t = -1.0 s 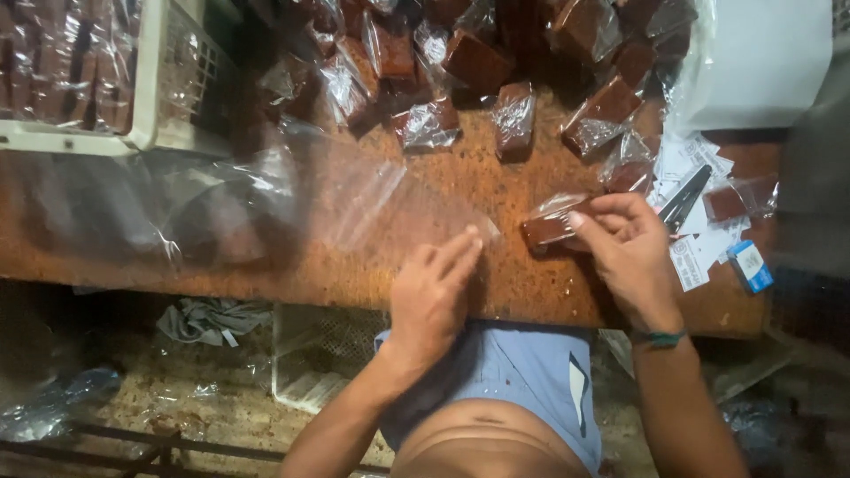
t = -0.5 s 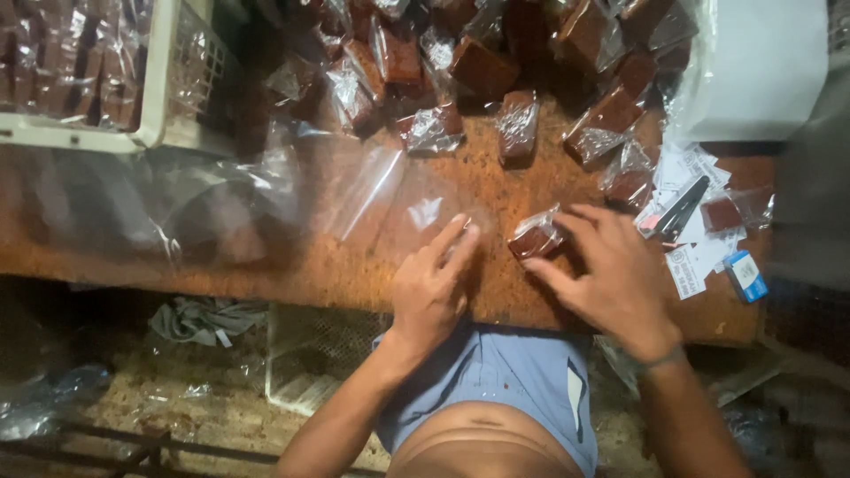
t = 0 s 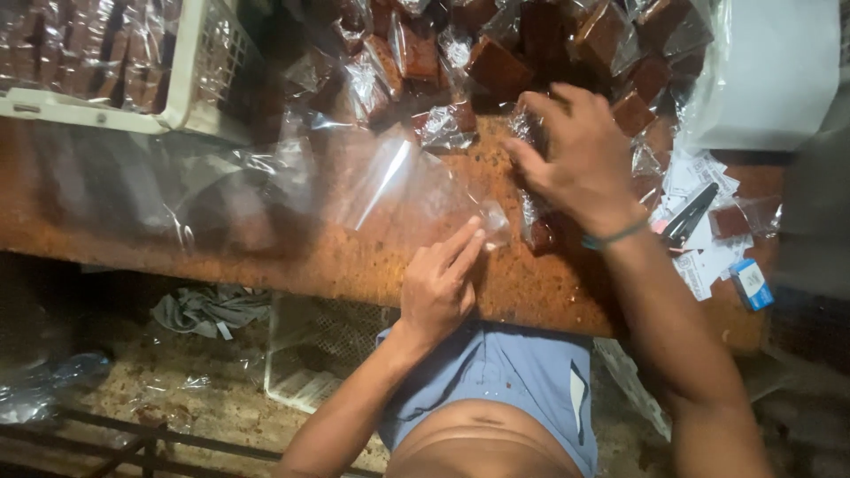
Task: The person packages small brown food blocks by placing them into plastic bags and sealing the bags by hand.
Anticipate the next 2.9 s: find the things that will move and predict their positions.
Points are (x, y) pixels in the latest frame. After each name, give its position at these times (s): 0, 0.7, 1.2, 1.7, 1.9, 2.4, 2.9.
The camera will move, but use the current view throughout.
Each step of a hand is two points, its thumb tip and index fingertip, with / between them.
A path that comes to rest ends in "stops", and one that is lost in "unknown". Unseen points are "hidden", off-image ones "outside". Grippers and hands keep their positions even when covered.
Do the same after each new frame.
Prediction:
wrapped brown food block: (538, 226) (538, 226) (526, 235) (584, 234) (586, 234) (554, 237) (521, 239)
wrapped brown food block: (445, 125) (552, 206) (524, 221) (580, 224) (583, 224) (554, 226) (523, 228)
clear plastic bag: (432, 206) (430, 210) (435, 202) (469, 201) (477, 203) (522, 216) (517, 216)
left hand: (461, 259)/(484, 235) (494, 256)/(492, 249) (510, 267)/(511, 256) (482, 266)/(513, 216) (499, 280)/(509, 230) (536, 269)/(562, 249) (497, 262)/(498, 228)
right hand: (511, 141)/(528, 103) (542, 220)/(564, 202) (514, 233)/(539, 192) (577, 258)/(612, 199) (573, 252)/(590, 211) (564, 258)/(548, 254) (523, 254)/(534, 247)

